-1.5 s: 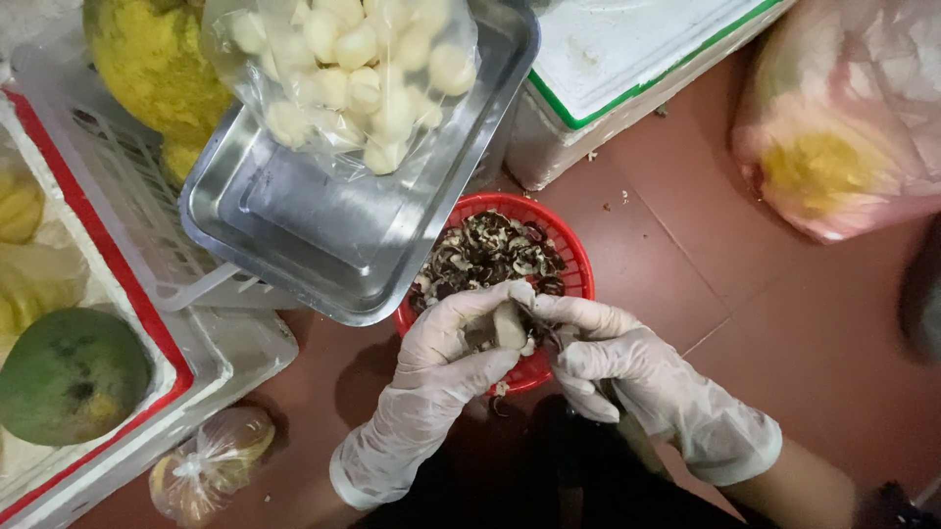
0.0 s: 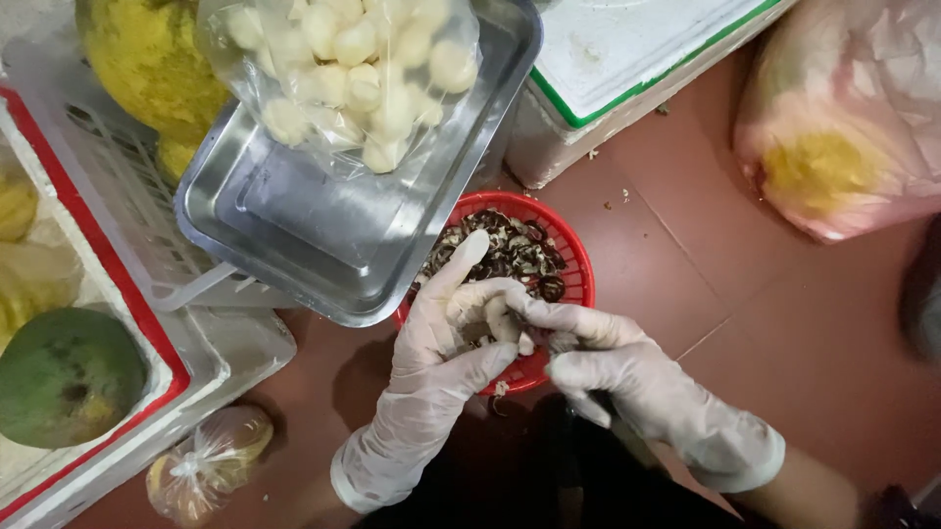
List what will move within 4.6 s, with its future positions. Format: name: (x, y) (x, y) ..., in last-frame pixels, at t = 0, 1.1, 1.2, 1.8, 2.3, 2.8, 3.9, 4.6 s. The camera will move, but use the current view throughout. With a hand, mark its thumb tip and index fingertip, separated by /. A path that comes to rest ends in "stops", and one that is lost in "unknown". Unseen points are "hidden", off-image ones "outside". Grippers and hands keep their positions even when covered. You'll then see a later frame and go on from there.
dark-bladed knife with wooden handle: (591, 382) (586, 384) (586, 387) (641, 397) (592, 405) (595, 402) (628, 390) (586, 379)
left hand: (513, 350)/(473, 242) (505, 343)/(480, 249) (510, 340)/(481, 250) (507, 345)/(477, 241) (518, 346)/(509, 273) (510, 332)/(503, 258) (531, 340)/(525, 278) (525, 351)/(509, 291)
right hand: (554, 376)/(525, 313) (543, 387)/(520, 309) (546, 387)/(524, 306) (609, 369)/(571, 263) (558, 426)/(533, 299) (560, 416)/(526, 295) (619, 358)/(547, 273) (549, 396)/(525, 297)

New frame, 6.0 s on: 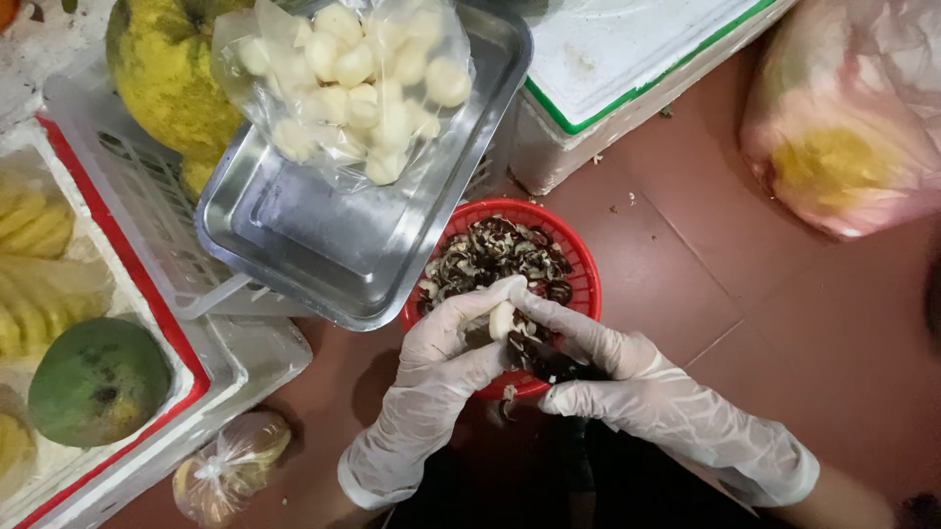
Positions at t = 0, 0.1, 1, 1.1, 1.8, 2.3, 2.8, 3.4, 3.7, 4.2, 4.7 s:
dark-bladed knife with wooden handle: (585, 385) (585, 385) (589, 384) (596, 384) (593, 386) (592, 380) (592, 377) (600, 387) (598, 387) (606, 382) (592, 382)
left hand: (513, 343)/(511, 285) (517, 347)/(510, 289) (524, 350)/(502, 293) (526, 351)/(504, 292) (500, 325)/(510, 283) (509, 330)/(506, 281) (507, 318)/(510, 277) (495, 327)/(507, 284) (494, 333)/(505, 285) (499, 336)/(508, 291) (494, 330)/(505, 288)
right hand: (543, 401)/(512, 297) (547, 406)/(515, 301) (549, 371)/(522, 302) (567, 365)/(527, 302) (552, 382)/(525, 300) (548, 380)/(527, 304) (544, 369)/(526, 303) (568, 382)/(529, 306) (566, 390)/(532, 307) (575, 366)/(538, 312) (557, 385)/(538, 309)

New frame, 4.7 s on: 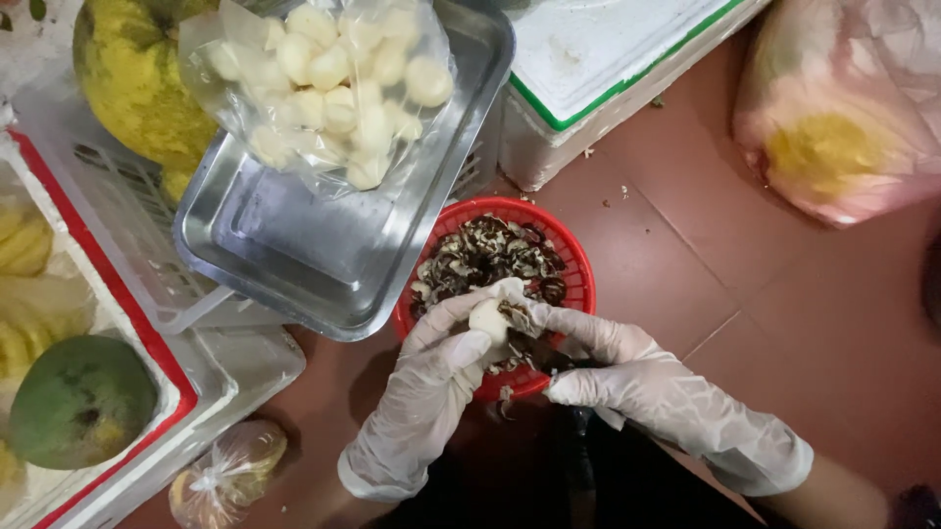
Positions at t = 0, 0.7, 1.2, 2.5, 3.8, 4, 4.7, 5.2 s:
dark-bladed knife with wooden handle: (585, 385) (591, 397) (602, 404) (596, 396) (585, 383) (608, 390) (620, 382) (576, 380)
mostly peeled white water chestnut: (491, 320) (496, 337) (500, 341) (493, 337) (486, 326) (495, 326) (474, 310) (484, 320)
left hand: (483, 336)/(494, 292) (497, 364)/(501, 303) (495, 368)/(504, 304) (491, 360)/(499, 300) (469, 341)/(507, 275) (469, 342)/(511, 282) (444, 309)/(496, 309) (456, 323)/(498, 318)
right hand: (550, 390)/(530, 311) (550, 392)/(527, 323) (566, 397)/(524, 319) (566, 390)/(532, 324) (543, 393)/(521, 314) (569, 370)/(535, 310) (583, 356)/(559, 303) (537, 404)/(518, 305)

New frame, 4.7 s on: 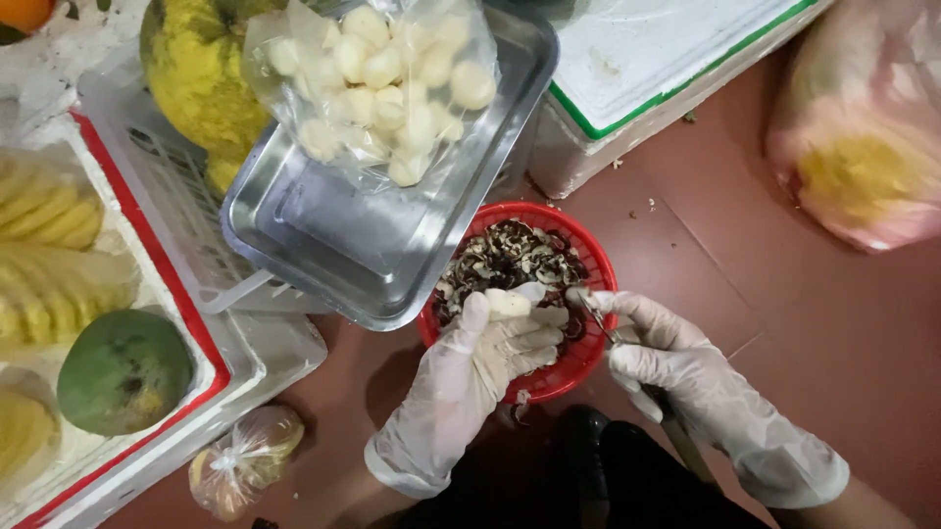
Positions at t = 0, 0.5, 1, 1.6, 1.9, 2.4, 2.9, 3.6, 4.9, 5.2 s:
dark-bladed knife with wooden handle: (647, 385) (603, 380) (605, 378) (655, 370) (650, 389) (659, 398) (654, 387) (656, 368) (687, 404) (692, 400)
mostly peeled white water chestnut: (507, 304) (516, 314) (519, 322) (504, 316) (502, 318) (508, 361) (331, 192) hidden hidden hidden
left hand: (479, 300)/(529, 304) (489, 315)/(530, 314) (507, 322)/(527, 316) (464, 300)/(543, 309) (461, 305)/(531, 310) (534, 406)/(511, 318) (378, 214)/(326, 141) (365, 116)/(373, 131) (531, 319)/(539, 322) (555, 311)/(558, 306)
right hand: (611, 357)/(589, 304) (564, 401)/(548, 303) (564, 395)/(544, 313) (639, 325)/(594, 258) (617, 355)/(590, 334) (623, 356)/(598, 318) (614, 351)/(596, 328) (626, 334)/(603, 313) (653, 358)/(634, 329) (660, 359)/(640, 336)

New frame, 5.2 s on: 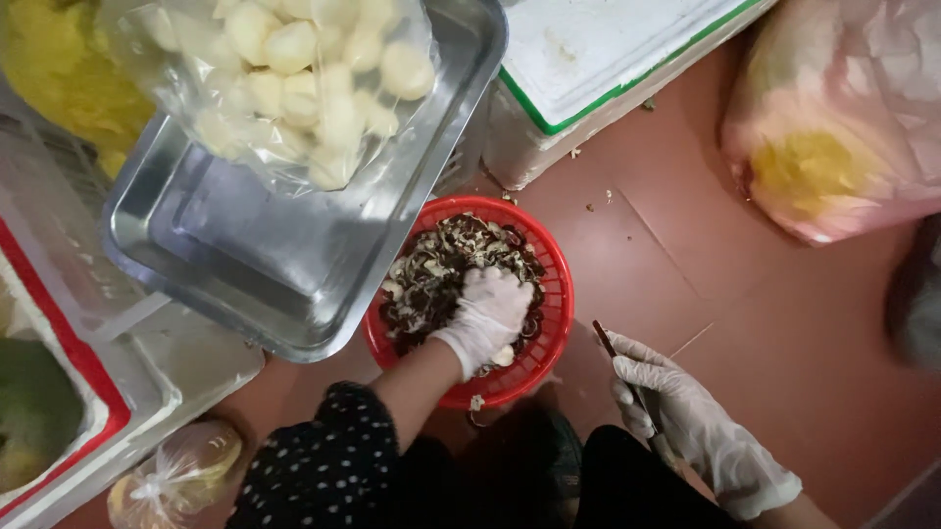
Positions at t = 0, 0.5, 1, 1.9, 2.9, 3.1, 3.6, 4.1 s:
dark-bladed knife with wooden handle: (644, 404) (641, 402) (645, 411) outside outside (596, 501) (607, 451) (584, 456)
dark-skinned water chestnut: hidden hidden hidden (477, 383) (428, 369) (431, 373) (430, 349) (456, 369)
left hand: (511, 308)/(514, 303) (536, 313)/(518, 291) (512, 369)/(532, 309) (435, 412)/(477, 310) (407, 428)/(452, 294) (430, 436)/(461, 295) (422, 402)/(432, 278) (433, 425)/(470, 298)
right hand: (614, 364)/(595, 337) (615, 372)/(585, 341) (613, 372)/(588, 303) outside/(689, 265) outside/(454, 334) (539, 480)/(477, 303) (560, 402)/(515, 342) (505, 474)/(479, 328)

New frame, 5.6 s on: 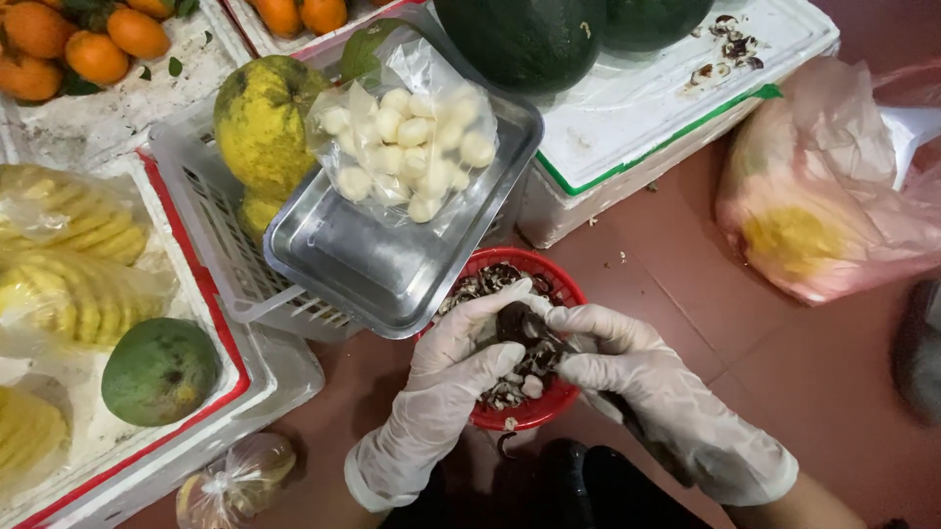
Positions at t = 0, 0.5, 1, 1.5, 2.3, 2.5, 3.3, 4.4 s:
dark-bladed knife with wooden handle: (612, 397) (594, 384) (591, 386) (596, 379) (593, 377) (601, 382) (598, 394) (607, 401)
dark-skinned water chestnut: (518, 323) (507, 316) (507, 315) (512, 325) (515, 323) (521, 332) (492, 315) (505, 335)
left hand: (518, 350)/(523, 289) (497, 334)/(513, 280) (498, 337)/(510, 280) (499, 335)/(524, 289) (505, 345)/(518, 290) (498, 343)/(529, 301) (476, 318)/(498, 288) (485, 335)/(502, 297)
right hand: (563, 371)/(552, 324) (552, 386)/(523, 294) (554, 395)/(531, 304) (559, 386)/(525, 298) (550, 381)/(530, 294) (560, 383)/(544, 317) (554, 375)/(537, 283) (565, 380)/(535, 284)

